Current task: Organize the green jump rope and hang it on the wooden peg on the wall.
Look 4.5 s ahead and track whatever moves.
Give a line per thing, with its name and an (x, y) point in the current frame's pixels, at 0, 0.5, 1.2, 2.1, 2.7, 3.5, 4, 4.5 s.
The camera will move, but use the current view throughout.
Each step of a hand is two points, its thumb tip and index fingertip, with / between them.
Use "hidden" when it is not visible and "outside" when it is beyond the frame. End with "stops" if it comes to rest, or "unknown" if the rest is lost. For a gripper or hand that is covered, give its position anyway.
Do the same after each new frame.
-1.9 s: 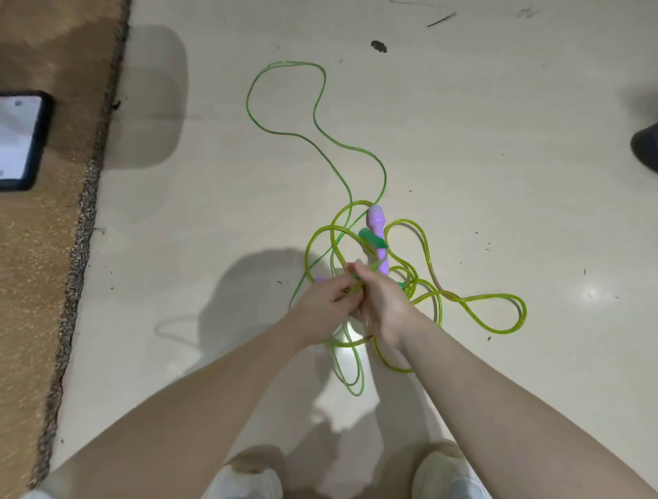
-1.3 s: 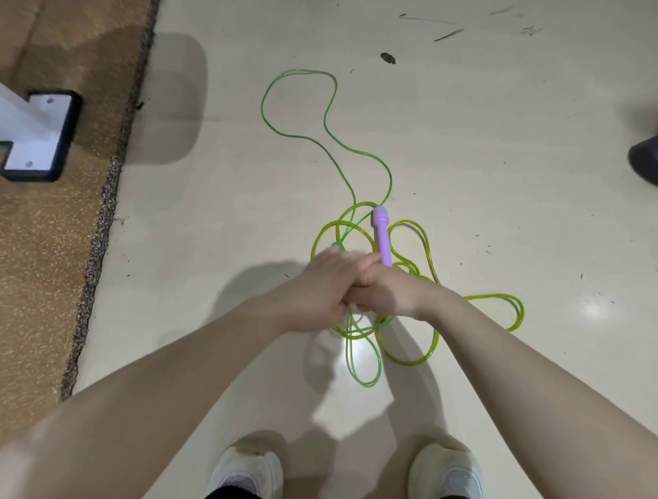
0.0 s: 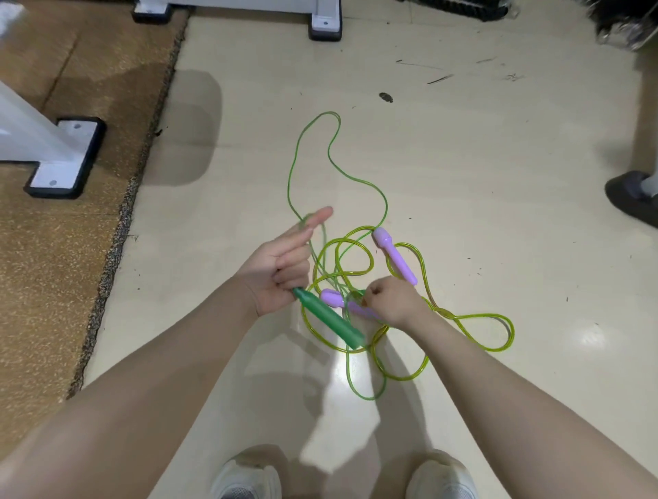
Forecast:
green jump rope: (321, 262) (322, 259) (322, 264) (321, 278) (328, 271) (323, 268) (327, 281) (310, 282)
left hand: (312, 232)/(333, 217) (299, 236)/(320, 234) (294, 217)/(313, 216) (296, 281)/(289, 229) (364, 265)/(388, 263) (349, 233)/(370, 220) (358, 250)/(369, 310) (315, 234)/(317, 221)
right hand: (369, 297)/(368, 310) (352, 291)/(349, 308) (407, 278)/(397, 281) (337, 305)/(331, 321) (337, 296)/(342, 313) (341, 291)/(341, 323) (364, 240)/(365, 249) (324, 317)/(314, 334)

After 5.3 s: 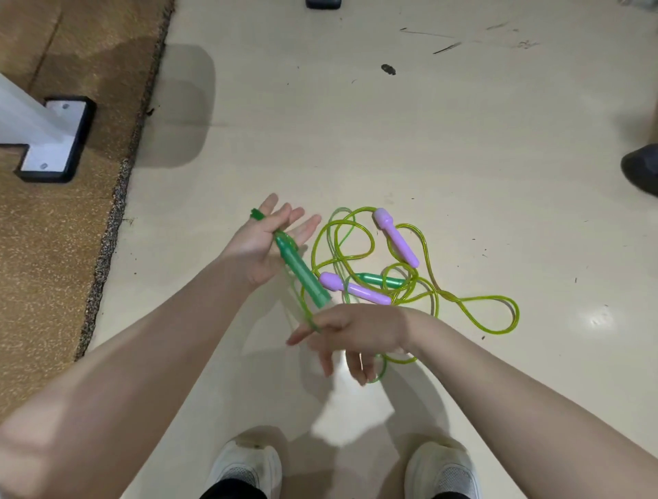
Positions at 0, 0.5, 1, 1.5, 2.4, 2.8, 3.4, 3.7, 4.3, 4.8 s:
green jump rope: (298, 268) (303, 268) (295, 282) (303, 270) (334, 282) (321, 251) (295, 282) (273, 272) (307, 275) (284, 249)
left hand: (292, 207)/(286, 192) (337, 235)/(380, 265) (306, 231)/(316, 236) (333, 213)/(370, 213) (339, 306)/(337, 280) (327, 253)/(331, 274) (294, 212)/(312, 218) (253, 218)/(248, 205) (346, 237)/(368, 273) (285, 202)/(290, 189)
right hand: (307, 341)/(291, 349) (380, 226)/(388, 244) (323, 320)/(319, 319) (367, 252)/(374, 262) (422, 219)/(414, 229) (439, 165)/(415, 171) (410, 262)/(403, 273) (362, 323)/(358, 332) (383, 185)/(402, 194) (343, 279)/(344, 288)

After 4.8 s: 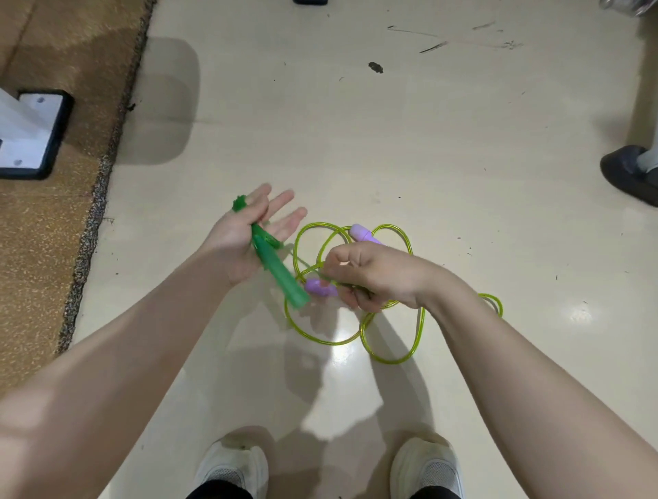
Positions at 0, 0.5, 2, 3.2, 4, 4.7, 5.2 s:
green jump rope: (269, 249) (312, 271) (317, 267) (325, 291) (324, 274) (368, 285) (515, 145)
left hand: (270, 201)/(276, 188) (351, 224)/(394, 283) (341, 213)/(344, 273) (332, 268)/(329, 285) (322, 242)/(328, 260) (370, 254)/(364, 274) (493, 141)/(490, 158)
right hand: (329, 278)/(329, 288) (364, 205)/(365, 221) (317, 232)/(326, 258) (357, 234)/(346, 241) (332, 260)/(344, 230) (384, 238)/(356, 261) (490, 101)/(459, 123)

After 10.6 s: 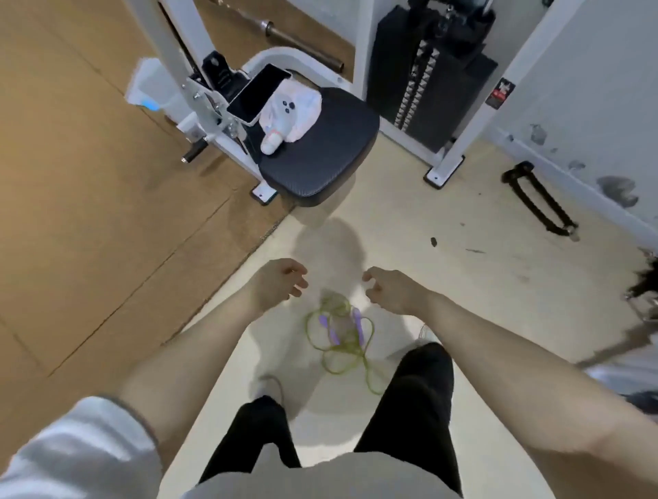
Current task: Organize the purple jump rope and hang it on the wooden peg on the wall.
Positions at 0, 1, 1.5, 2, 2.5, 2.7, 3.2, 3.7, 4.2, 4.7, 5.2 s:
yellow-green jump rope with purple handles: (342, 337) (345, 336) (346, 341) (342, 338) (340, 344) (342, 342) (351, 342) (350, 335) (341, 330) (339, 327) (334, 318)
left hand: (298, 273)/(307, 275) (322, 325)/(328, 317) (328, 338)/(334, 330) (307, 296)/(304, 301) (322, 289)/(326, 290) (305, 280)/(312, 281) (325, 308)/(322, 311) (312, 300)/(317, 303) (338, 332)/(335, 311) (329, 312)/(332, 317) (318, 304)/(320, 308)
right hand: (370, 289)/(367, 278) (366, 338)/(368, 336) (328, 345)/(332, 331) (372, 316)/(370, 323) (316, 330)/(316, 317) (338, 321)/(342, 328) (351, 317)/(350, 323) (363, 341)/(367, 330) (345, 333)/(343, 331) (362, 317)/(355, 310) (365, 311)/(372, 292)

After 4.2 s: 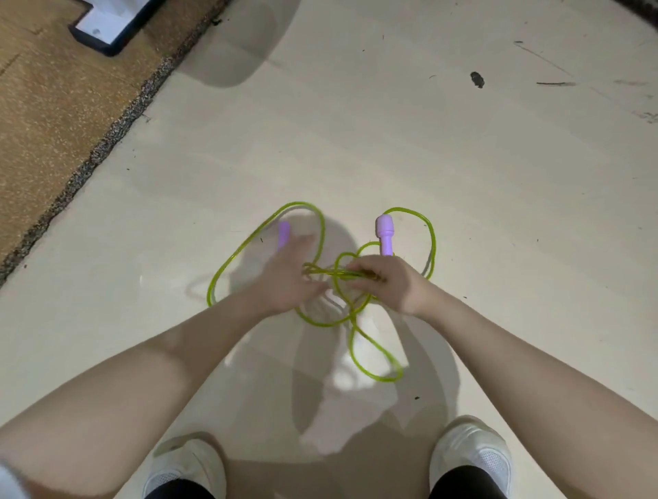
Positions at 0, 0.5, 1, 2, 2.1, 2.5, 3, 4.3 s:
yellow-green jump rope with purple handles: (341, 276) (336, 263) (317, 239) (312, 156) (306, 163) (318, 241) (312, 266) (344, 229)
left hand: (336, 282)/(315, 241) (301, 228)/(310, 239) (264, 208)/(268, 214) (156, 11)/(163, 16) (158, 15)/(158, 23) (219, 233)/(251, 202) (270, 350)/(345, 275) (252, 233)/(242, 250)
right hand: (354, 281)/(346, 279) (391, 227)/(368, 216) (402, 200)/(410, 141) (514, 40)/(515, 11) (481, 123)/(532, 45) (384, 275)/(387, 242) (325, 265)/(326, 239) (415, 121)/(426, 140)

